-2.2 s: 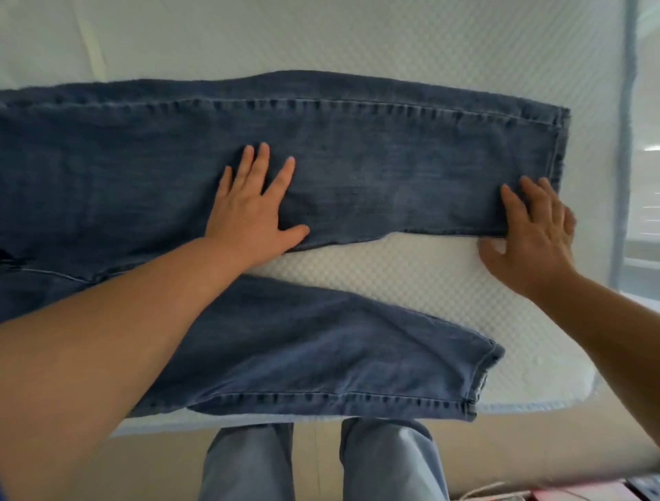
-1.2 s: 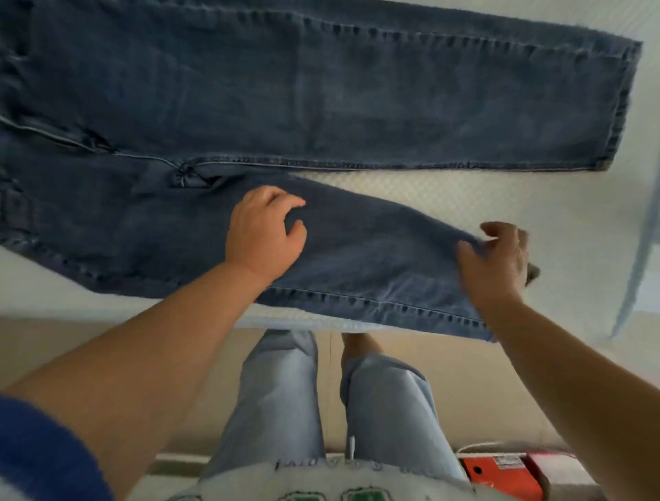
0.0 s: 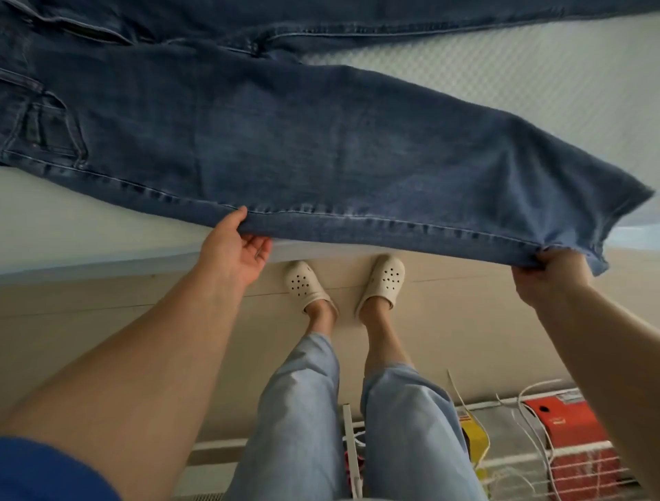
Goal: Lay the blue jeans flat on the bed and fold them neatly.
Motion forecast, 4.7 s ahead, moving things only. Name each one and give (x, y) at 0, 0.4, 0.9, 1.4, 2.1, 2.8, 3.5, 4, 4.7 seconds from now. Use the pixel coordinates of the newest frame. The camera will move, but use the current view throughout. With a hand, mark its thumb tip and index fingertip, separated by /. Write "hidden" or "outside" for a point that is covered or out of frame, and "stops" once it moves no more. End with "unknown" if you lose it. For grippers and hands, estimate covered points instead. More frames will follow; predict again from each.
blue jeans: (289, 103) outside outside outside outside outside outside outside outside
left hand: (250, 205)/(255, 212) (225, 121)/(231, 133) outside outside outside outside outside outside outside
right hand: (532, 252)/(550, 230) (642, 166)/(622, 169) outside outside outside outside outside outside outside

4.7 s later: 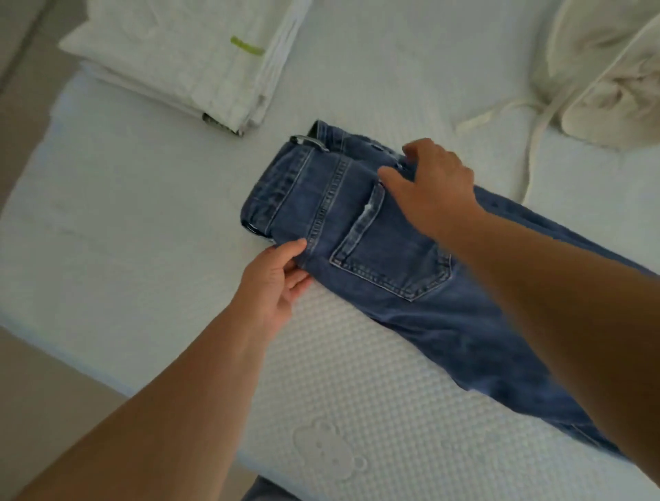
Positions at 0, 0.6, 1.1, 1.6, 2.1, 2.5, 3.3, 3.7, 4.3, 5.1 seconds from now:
blue jeans: (474, 325) (447, 289) (416, 291) (457, 253) (474, 280) (491, 278) (489, 290) (490, 296) (508, 303) (525, 318)
left hand: (308, 244)/(310, 238) (304, 208)/(297, 205) (265, 189)/(236, 198) (343, 246)/(332, 190) (411, 317)/(425, 282) (437, 287)/(440, 254) (441, 347)/(459, 277) (441, 335)/(453, 281) (436, 416)/(452, 359) (435, 409)/(421, 388)
right hand: (378, 168)/(400, 156) (374, 167)/(379, 155) (327, 149)/(342, 112) (378, 252)/(397, 209) (464, 394)/(465, 379) (460, 362)/(479, 335) (430, 386)/(451, 379) (391, 380)/(404, 381) (543, 410)/(529, 411) (633, 472)/(635, 466)

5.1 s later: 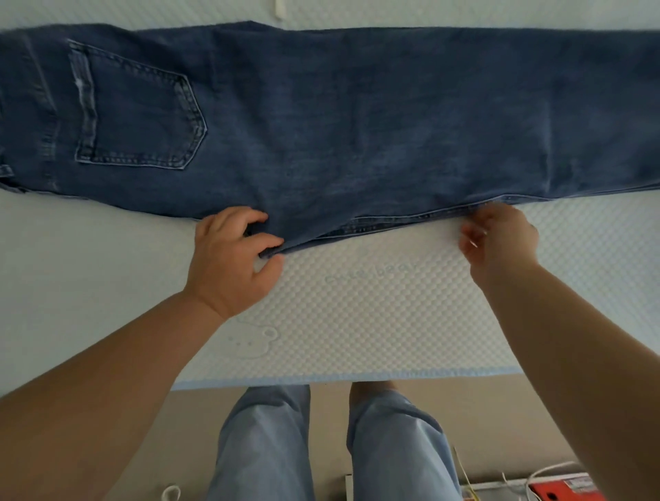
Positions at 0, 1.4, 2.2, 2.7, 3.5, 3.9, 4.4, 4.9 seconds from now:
blue jeans: (330, 129) (330, 132) (272, 127) (266, 111) (252, 110) (305, 102) (398, 116) (427, 130)
left hand: (277, 253)/(275, 245) (302, 139)/(283, 71) (229, 210)/(242, 181) (256, 170)/(248, 170) (52, 139)/(58, 133) (235, 147)/(214, 87) (296, 166)/(283, 163) (342, 210)/(350, 169)
right hand: (474, 213)/(473, 207) (370, 223)/(388, 164) (279, 219)/(276, 212) (274, 155)/(285, 148) (261, 150)/(261, 148) (258, 186)/(259, 165) (388, 214)/(385, 212) (525, 187)/(513, 199)

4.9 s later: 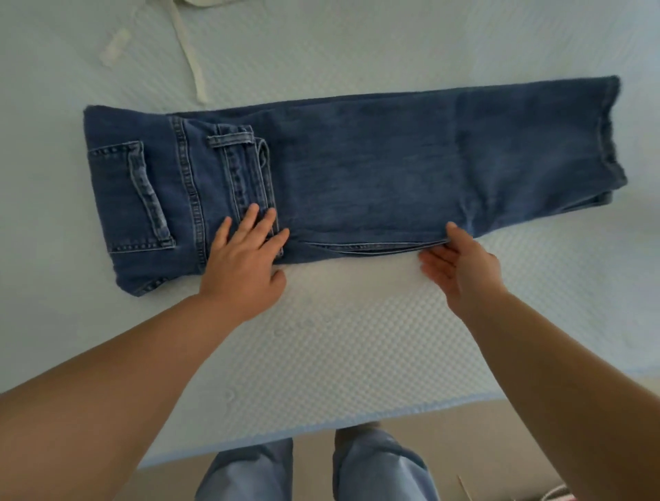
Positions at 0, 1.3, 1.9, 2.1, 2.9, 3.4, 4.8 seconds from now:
blue jeans: (351, 181) (277, 183) (293, 179) (279, 180) (273, 184) (273, 186) (221, 191)
left hand: (280, 265)/(284, 225) (334, 195)/(289, 172) (345, 134)/(347, 118) (319, 177)/(312, 163) (334, 202)/(296, 146) (366, 219)/(340, 159) (101, 197)/(96, 207)
right hand: (444, 224)/(436, 235) (410, 233)/(443, 186) (440, 220)/(472, 194) (458, 227)/(456, 206) (443, 248)/(454, 196) (441, 200)/(461, 188) (234, 205)/(252, 215)

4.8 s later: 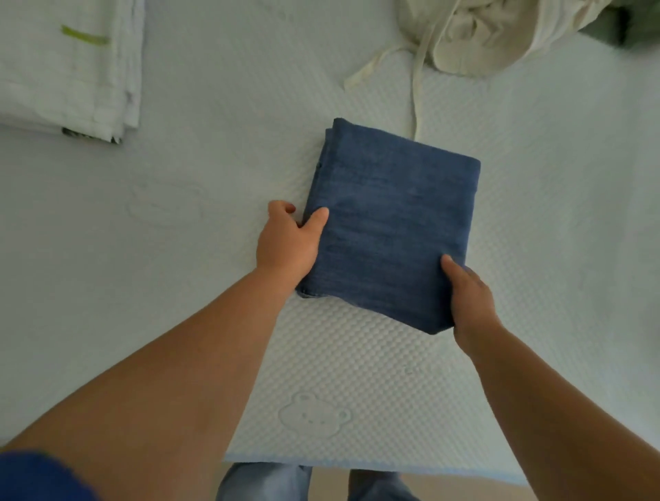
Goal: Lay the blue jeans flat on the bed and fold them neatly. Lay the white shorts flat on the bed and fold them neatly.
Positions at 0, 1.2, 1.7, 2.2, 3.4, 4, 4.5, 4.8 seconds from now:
blue jeans: (390, 225) outside (35, 10) outside stops
white drawstring shorts: (495, 31) (495, 31) (495, 31) (495, 31) (500, 7) (512, 274) hidden hidden
left hand: (327, 208)/(298, 208) outside outside outside (352, 210)/(331, 156) (397, 430)/(386, 418) unknown
right hand: (439, 255)/(435, 264) outside outside/(19, 15) (178, 255)/(215, 249) (415, 75)/(419, 92) outside/(317, 498) outside unknown

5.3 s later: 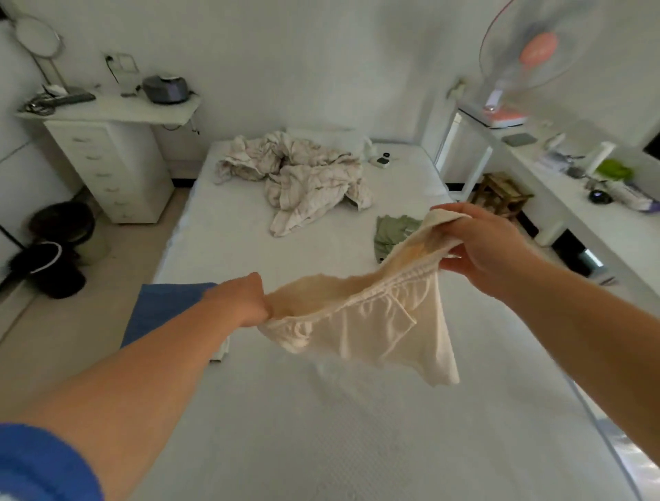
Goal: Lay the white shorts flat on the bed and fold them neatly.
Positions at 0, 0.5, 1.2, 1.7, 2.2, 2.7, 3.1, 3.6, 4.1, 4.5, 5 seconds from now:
white drawstring shorts: (376, 315) (389, 329) (442, 357) (521, 347) (378, 392) (334, 390) (329, 387) (327, 370) (347, 395) (354, 415) (352, 418)
left hand: (258, 307)/(255, 295) (311, 278)/(312, 289) (367, 275)/(357, 285) (445, 344)/(453, 356) (295, 437)/(304, 443) (267, 428)/(259, 439) (269, 438)/(264, 445) (263, 438)/(252, 449) (283, 463)/(284, 464) (315, 471)/(314, 474) (313, 467)/(312, 471)
right hand: (436, 230)/(426, 214) (460, 234)/(450, 223) (559, 322)/(548, 320) (532, 238)/(526, 240) (325, 314)/(323, 311) (255, 343)/(265, 330) (259, 342)/(260, 342) (305, 419)/(306, 406) (398, 499)/(395, 481) (430, 491)/(448, 480) (435, 484)/(441, 474)

